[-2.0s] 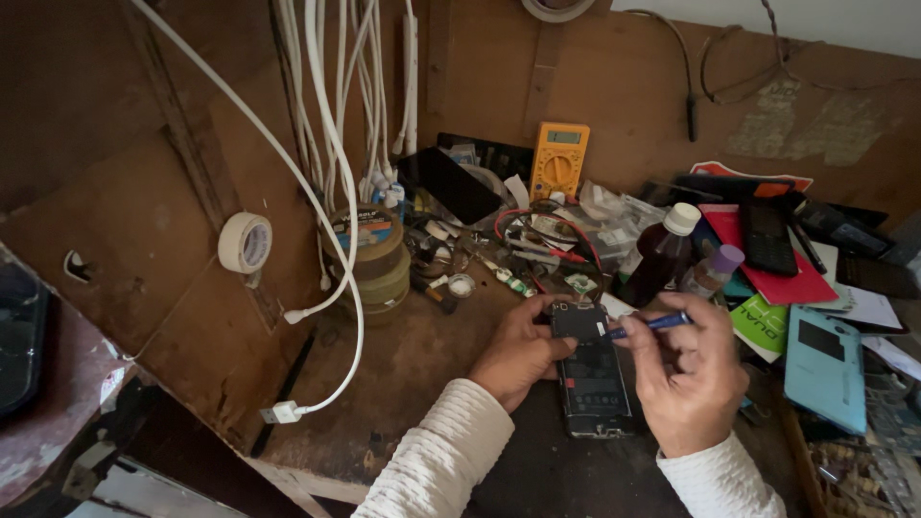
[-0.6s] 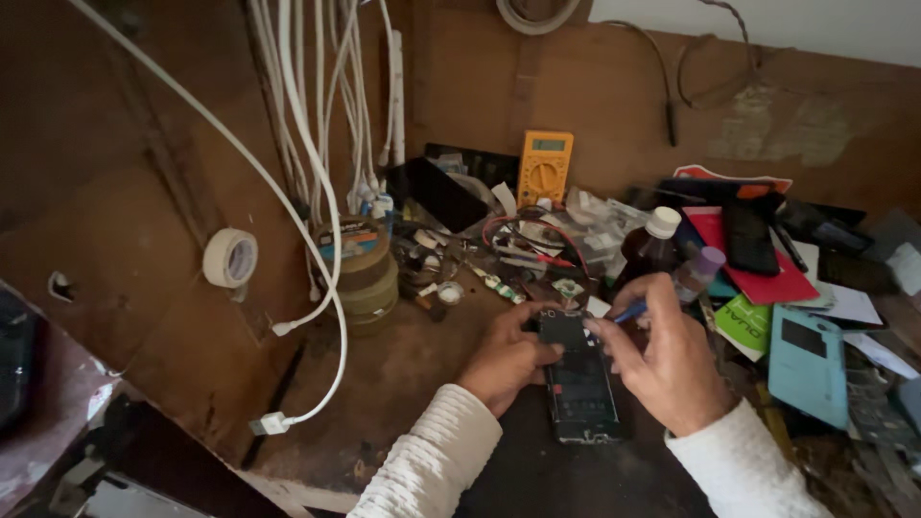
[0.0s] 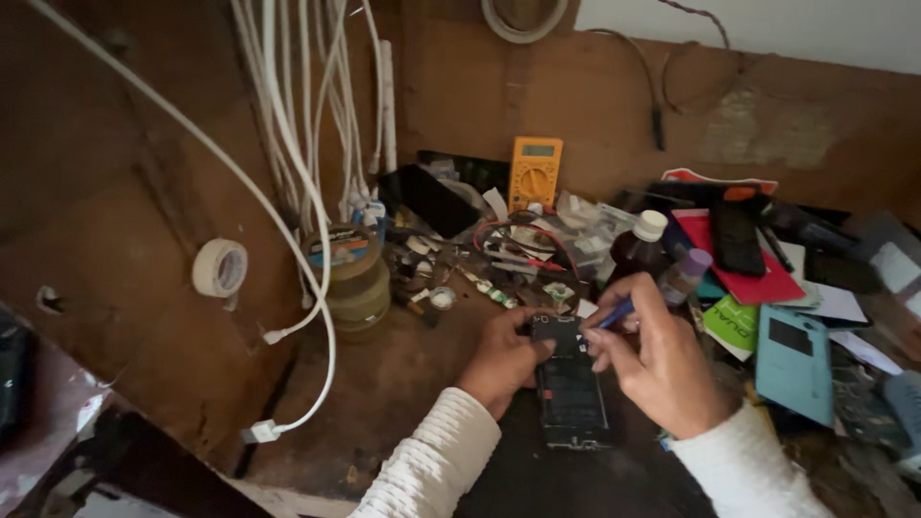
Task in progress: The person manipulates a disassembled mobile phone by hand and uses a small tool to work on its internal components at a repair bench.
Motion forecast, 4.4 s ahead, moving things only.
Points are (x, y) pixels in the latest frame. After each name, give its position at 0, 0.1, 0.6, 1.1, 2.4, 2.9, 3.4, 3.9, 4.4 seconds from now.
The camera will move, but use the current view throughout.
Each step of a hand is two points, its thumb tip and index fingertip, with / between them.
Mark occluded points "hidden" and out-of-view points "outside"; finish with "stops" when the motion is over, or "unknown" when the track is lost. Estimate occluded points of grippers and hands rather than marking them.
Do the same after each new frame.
right hand: (596, 330)/(606, 307) (587, 332)/(608, 308) (593, 334)/(606, 312) (587, 333)/(606, 314) (601, 331)/(603, 299) (576, 320)/(605, 296) (590, 331)/(603, 300) (580, 327)/(596, 299) (582, 322)/(611, 299)

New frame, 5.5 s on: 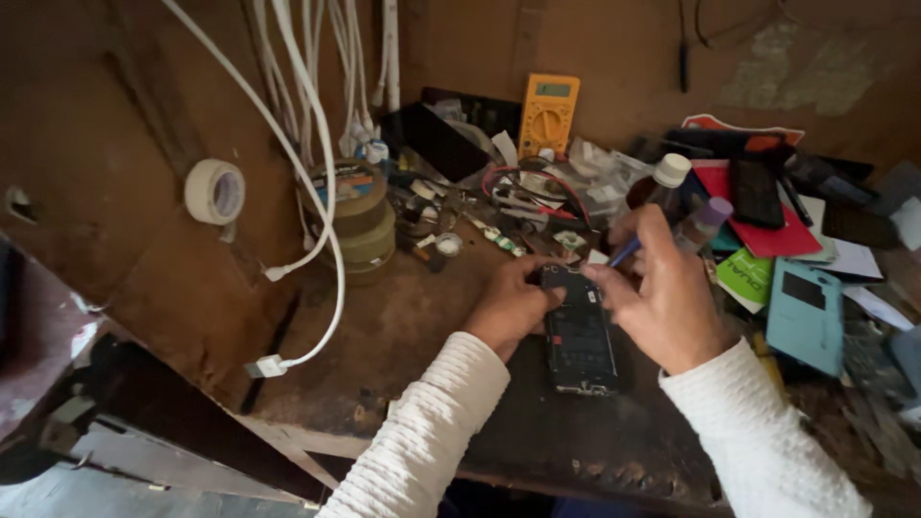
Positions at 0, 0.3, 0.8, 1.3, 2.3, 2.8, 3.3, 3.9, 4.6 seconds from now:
small blue screwdriver: (622, 255) (625, 258) (623, 258) (620, 257) (637, 257) (696, 269) (709, 279) (659, 284) (673, 273)
left hand: (562, 293)/(566, 266) (564, 294)/(567, 270) (560, 294)/(563, 266) (562, 293)/(564, 267) (562, 289)/(566, 264) (561, 290)/(567, 252) (564, 291)/(569, 280) (572, 324)/(583, 293) (567, 312)/(583, 288)
right hand: (594, 267)/(619, 240) (597, 275)/(619, 245) (590, 267)/(627, 237) (598, 272)/(611, 237) (614, 262)/(640, 239) (703, 253)/(729, 229) (684, 279)/(693, 274) (642, 293)/(656, 284) (652, 274)/(671, 261)

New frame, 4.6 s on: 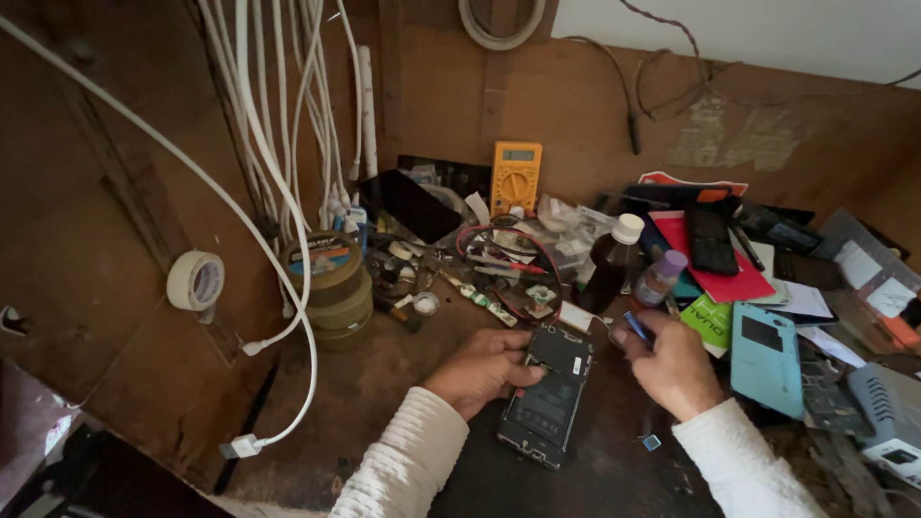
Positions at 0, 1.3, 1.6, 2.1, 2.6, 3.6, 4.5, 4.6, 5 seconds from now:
small blue screwdriver: (638, 328) (567, 352) (570, 351) (584, 341) (575, 341) (573, 343) (612, 322) (631, 341) (622, 329)
left hand: (539, 374)/(554, 348) (545, 379)/(551, 371) (547, 379)/(549, 371) (548, 378)/(550, 369) (547, 379)/(550, 371) (548, 380)/(553, 372) (551, 375)/(556, 362) stops
right hand: (618, 331)/(635, 317) (552, 353)/(552, 345) (546, 356)/(548, 341) (559, 349)/(564, 340) (547, 351)/(563, 344) (549, 357)/(558, 347) (589, 333)/(583, 329) (605, 312)/(595, 319) (635, 312)/(614, 320)

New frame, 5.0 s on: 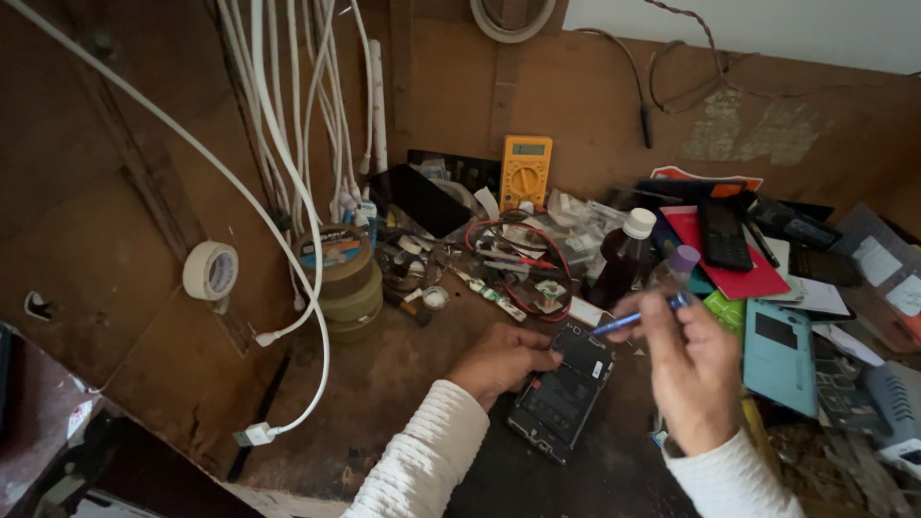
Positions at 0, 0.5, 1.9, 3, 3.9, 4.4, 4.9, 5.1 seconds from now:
disassembled black phone: (563, 391) (557, 395) (495, 352) (555, 314) (529, 316) stops
small blue screwdriver: (633, 318) (589, 334) (563, 334) (630, 341) (600, 286) (599, 291) stops
left hand: (559, 358)/(562, 353) (555, 359)/(561, 357) (481, 322)/(483, 310) (523, 310)/(531, 307) (559, 323)/(551, 306) stops
right hand: (647, 301)/(624, 309) (565, 344)/(573, 332) (537, 350)/(548, 330) (600, 327)/(601, 340) (574, 287)/(571, 292) (568, 296)/(567, 298) stops

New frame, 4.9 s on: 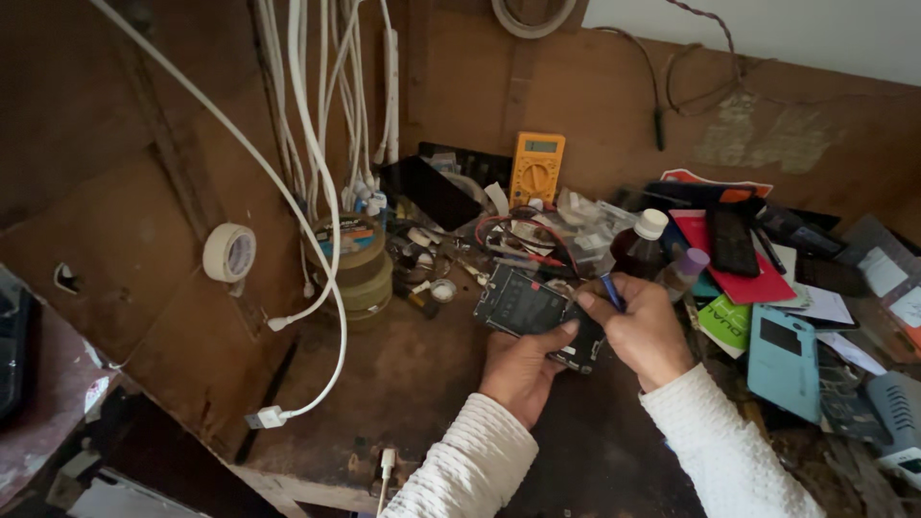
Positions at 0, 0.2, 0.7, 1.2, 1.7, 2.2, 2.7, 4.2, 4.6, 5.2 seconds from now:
small blue screwdriver: (613, 294) (611, 294) (613, 300) (614, 303) (621, 309) (624, 306) (628, 312) (636, 303) stops
right hand: (582, 299)/(581, 299) (581, 300)/(582, 300) (581, 300)/(582, 299) (583, 301)/(587, 299) (583, 304)/(587, 304) (586, 305)/(587, 306) (599, 299)/(592, 297) (631, 300)/(667, 277) (630, 301)/(664, 278) (627, 303)/(660, 282)

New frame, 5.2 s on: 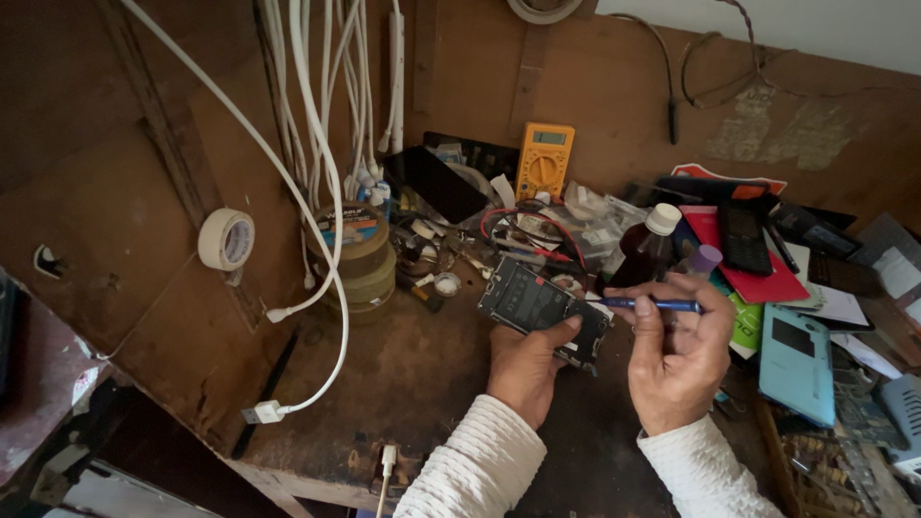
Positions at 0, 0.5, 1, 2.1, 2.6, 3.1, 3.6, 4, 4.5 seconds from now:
small blue screwdriver: (646, 304) (642, 292) (635, 274) (637, 279) (638, 274) (636, 275) (642, 284) (662, 287) (656, 305)
right hand: (642, 300)/(676, 279) (616, 286)/(644, 277) (614, 272)/(644, 261) (604, 273)/(643, 256) (617, 286)/(637, 259) (617, 282)/(637, 263) (633, 281)/(646, 260) (663, 277)/(685, 254) (658, 301)/(682, 279)

